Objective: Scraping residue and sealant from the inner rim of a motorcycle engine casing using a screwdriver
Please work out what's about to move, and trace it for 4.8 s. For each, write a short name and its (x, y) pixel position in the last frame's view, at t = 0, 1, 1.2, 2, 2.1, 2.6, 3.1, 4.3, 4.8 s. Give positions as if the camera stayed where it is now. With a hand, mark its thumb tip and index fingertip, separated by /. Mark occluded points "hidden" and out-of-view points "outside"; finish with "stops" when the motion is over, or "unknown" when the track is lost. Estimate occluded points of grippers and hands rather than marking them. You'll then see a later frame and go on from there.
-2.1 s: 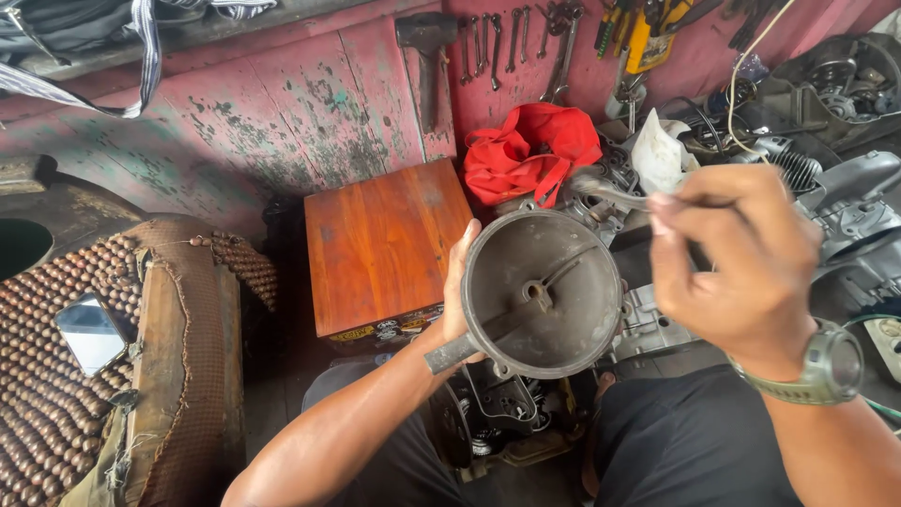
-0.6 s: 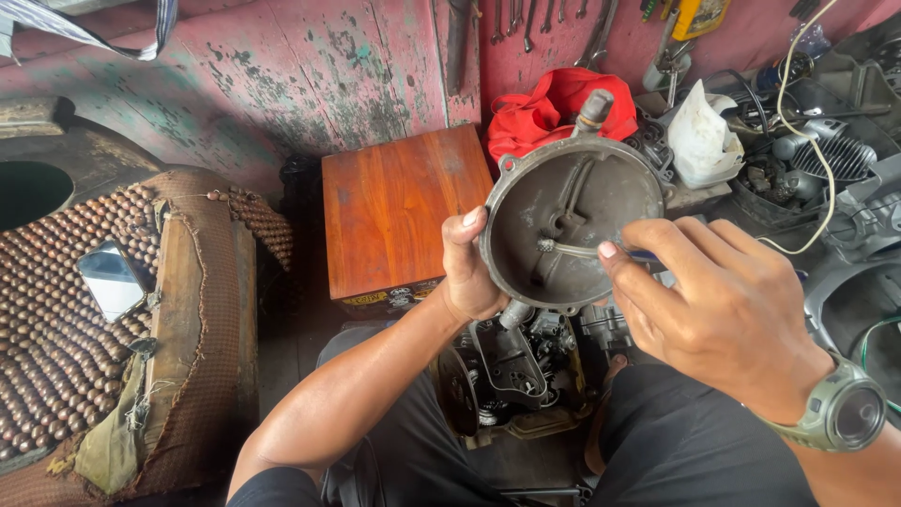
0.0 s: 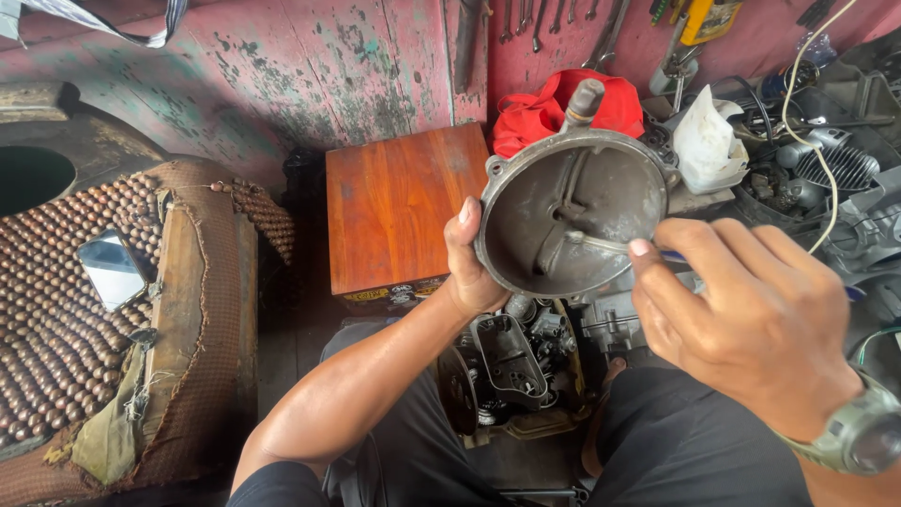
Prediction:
round grey metal engine casing: (573, 213) (572, 212) (560, 201) (565, 206) (559, 202) (548, 197) (560, 204) (543, 195) (548, 201)
small blue-handled scrubbing tool: (645, 252) (591, 257) (608, 247) (599, 248) (603, 245) (589, 249) (587, 249) (632, 230) (663, 224)
left hand: (469, 203)/(536, 172) (472, 211)/(547, 179) (453, 206)/(518, 161) (460, 213)/(529, 171) (450, 214)/(509, 173) (443, 208)/(506, 166) (457, 212)/(527, 175) (426, 206)/(490, 153) (432, 222)/(507, 166)
right hand: (647, 247)/(657, 277) (593, 260)/(589, 266) (609, 242)/(628, 275) (600, 250)/(603, 265) (606, 243)/(613, 265) (587, 251)/(597, 270) (582, 249)/(593, 270) (634, 226)/(649, 255) (675, 220)/(676, 239)

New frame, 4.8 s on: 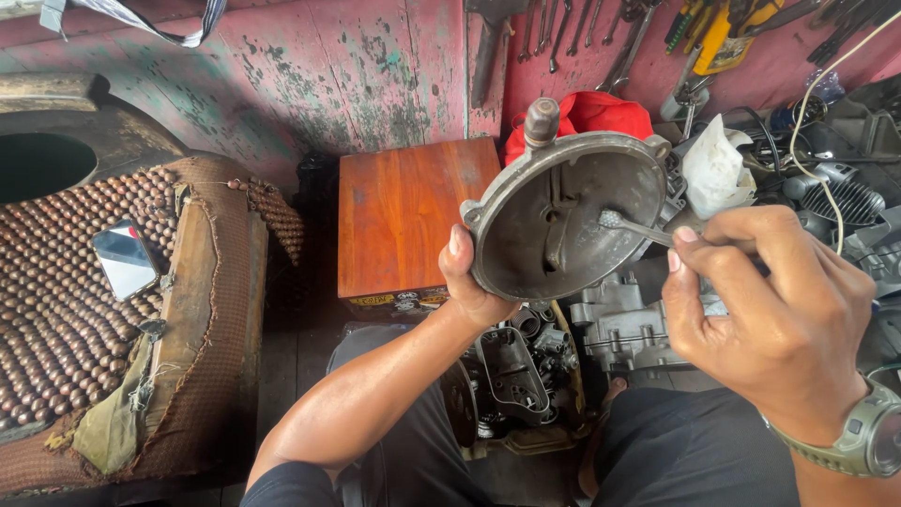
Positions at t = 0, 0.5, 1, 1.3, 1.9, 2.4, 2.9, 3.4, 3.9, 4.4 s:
round grey metal engine casing: (567, 215) (578, 224) (579, 233) (587, 235) (579, 224) (580, 224) (580, 221) (591, 227) (592, 228) (583, 223)
small blue-handled scrubbing tool: (681, 244) (633, 273) (618, 300) (620, 292) (631, 269) (631, 270) (630, 273) (632, 276) (635, 275) (649, 263)
left hand: (453, 230)/(529, 180) (483, 267)/(571, 175) (490, 279)/(568, 186) (500, 291)/(581, 185) (495, 266)/(580, 166) (493, 260)/(577, 164) (489, 218)/(558, 183) (505, 214)/(570, 187) (505, 213)/(573, 182) (497, 221)/(564, 181)
right hand: (693, 241)/(693, 259) (636, 273)/(644, 289) (620, 304)/(635, 317) (621, 298)/(636, 312) (628, 268)/(647, 290) (628, 267)/(650, 297) (628, 268)/(646, 291) (632, 271)/(653, 293) (638, 270)/(654, 292) (642, 264)/(662, 287)

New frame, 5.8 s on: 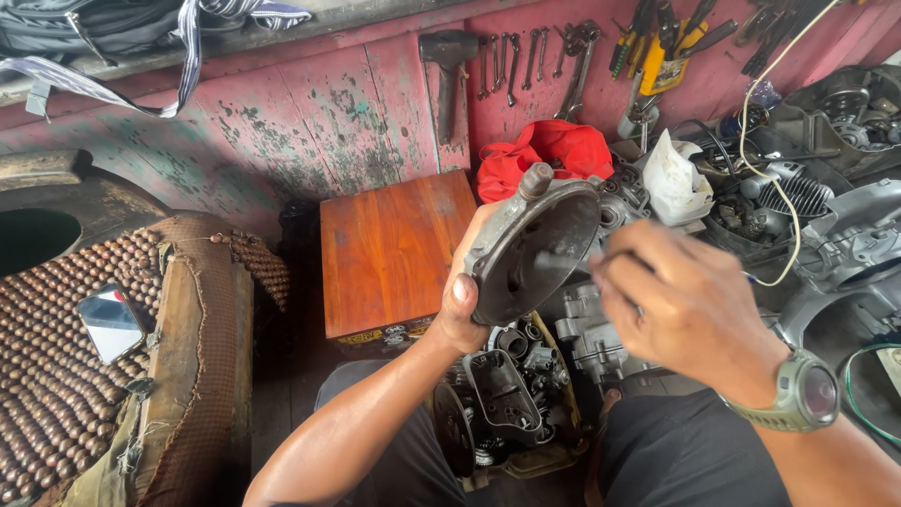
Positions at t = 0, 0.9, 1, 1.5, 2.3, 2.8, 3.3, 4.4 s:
round grey metal engine casing: (535, 251) (534, 252) (535, 252) (550, 256) (550, 250) (550, 248) (554, 255) (545, 252)
small blue-handled scrubbing tool: (600, 266) (594, 266) (582, 289) (608, 285) (604, 278) (598, 286) (602, 277) (595, 288)
left hand: (468, 290)/(542, 182) (464, 292)/(526, 203) (465, 292)/(526, 206) (481, 289)/(544, 207) (473, 281)/(538, 195) (475, 283)/(537, 192) (483, 292)/(553, 184) (472, 293)/(539, 190)
right hand: (596, 265)/(619, 285) (595, 266)/(596, 261) (579, 294)/(579, 287) (607, 290)/(603, 280) (626, 281)/(600, 268) (618, 289)/(589, 281) (627, 282)/(601, 271) (619, 303)/(594, 295)

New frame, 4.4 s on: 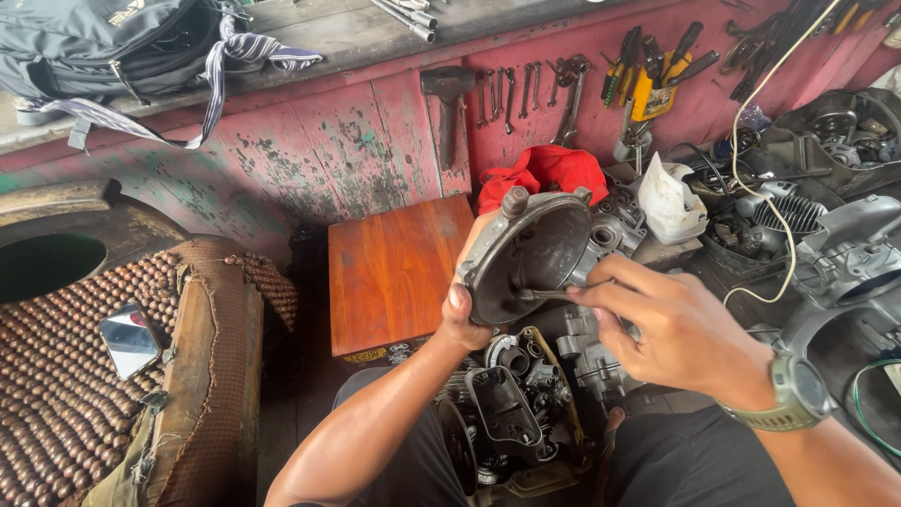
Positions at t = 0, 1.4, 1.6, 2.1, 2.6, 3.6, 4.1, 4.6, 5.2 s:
small blue-handled scrubbing tool: (580, 296) (563, 294) (564, 299) (556, 306) (559, 318) (567, 315) (587, 319) (580, 305) (578, 309)
left hand: (462, 296)/(523, 205) (457, 296)/(515, 210) (454, 294)/(510, 203) (452, 301)/(505, 210) (457, 308)/(509, 209) (464, 318)/(513, 204) (450, 295)/(524, 192) (457, 295)/(517, 207) (460, 298)/(517, 210)
right hand: (603, 309)/(580, 302) (583, 310)/(558, 289) (589, 313)/(560, 292) (572, 326)/(542, 295) (572, 339)/(548, 312) (576, 335)/(560, 314) (598, 336)/(570, 301) (592, 317)/(564, 292) (591, 324)/(561, 295)

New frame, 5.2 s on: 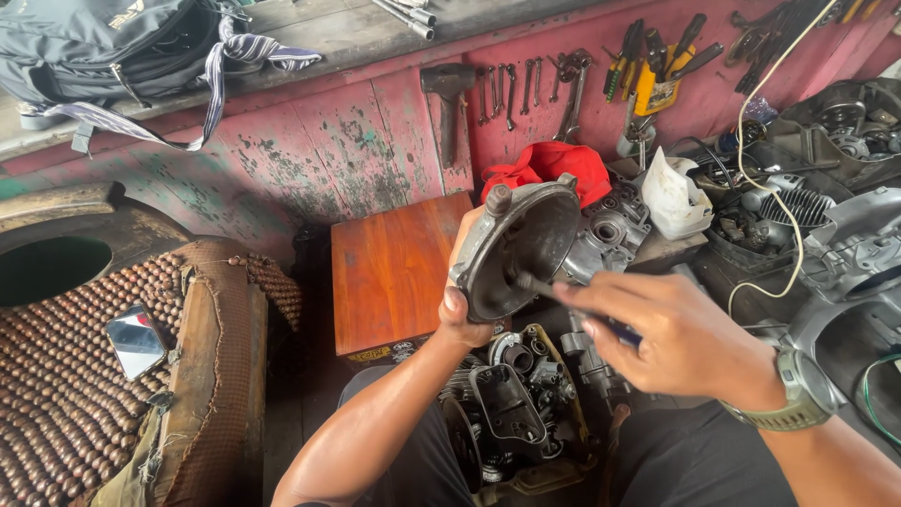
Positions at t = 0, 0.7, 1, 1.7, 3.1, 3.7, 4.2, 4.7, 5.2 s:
small blue-handled scrubbing tool: (577, 307) (572, 315) (572, 326) (571, 326) (562, 319) (563, 305) (567, 325) (589, 318) (573, 308)
left hand: (456, 297)/(513, 208) (454, 296)/(509, 210) (455, 291)/(509, 207) (419, 309)/(457, 251) (469, 274)/(519, 185) (477, 284)/(525, 197) (475, 283)/(512, 201) (463, 276)/(503, 214) (464, 272)/(506, 218)
right hand: (590, 322)/(559, 293) (585, 326)/(553, 302) (583, 339)/(547, 315) (580, 337)/(545, 313) (573, 331)/(542, 308) (569, 320)/(546, 292) (578, 335)/(550, 308) (600, 328)/(572, 302) (585, 322)/(556, 288)

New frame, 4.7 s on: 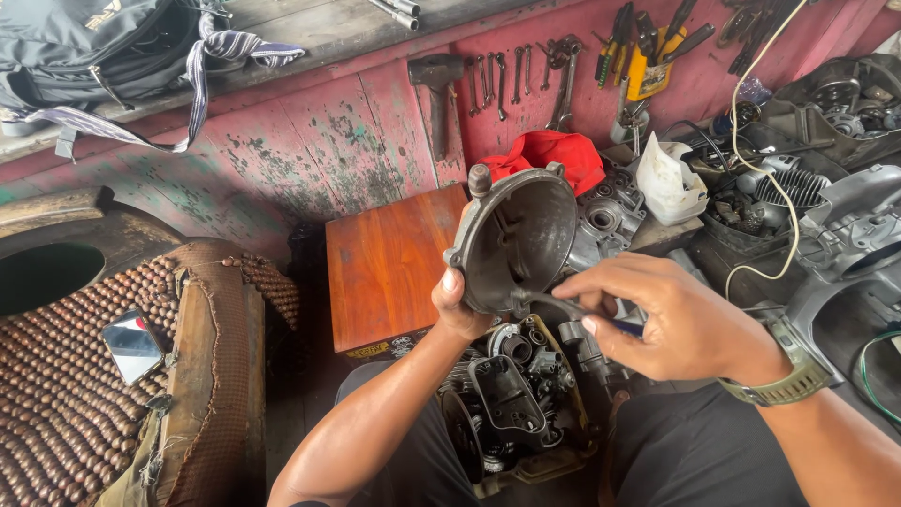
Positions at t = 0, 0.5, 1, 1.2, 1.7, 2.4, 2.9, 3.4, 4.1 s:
small blue-handled scrubbing tool: (577, 311) (561, 302) (552, 319) (565, 298) (573, 302) (579, 289) (578, 279) (579, 264) (587, 267)
left hand: (450, 273)/(488, 208) (451, 268)/(493, 212) (452, 267)/(495, 209) (451, 267)/(493, 207) (452, 265)/(492, 205) (451, 264)/(489, 202) (453, 268)/(486, 204) (453, 265)/(495, 205) (450, 247)/(513, 203)
right hand: (588, 321)/(559, 296) (573, 316)/(543, 282) (562, 331)/(533, 304) (576, 312)/(548, 282) (587, 314)/(560, 299) (591, 301)/(566, 288) (589, 293)/(570, 280) (600, 275)/(568, 263) (608, 270)/(581, 266)

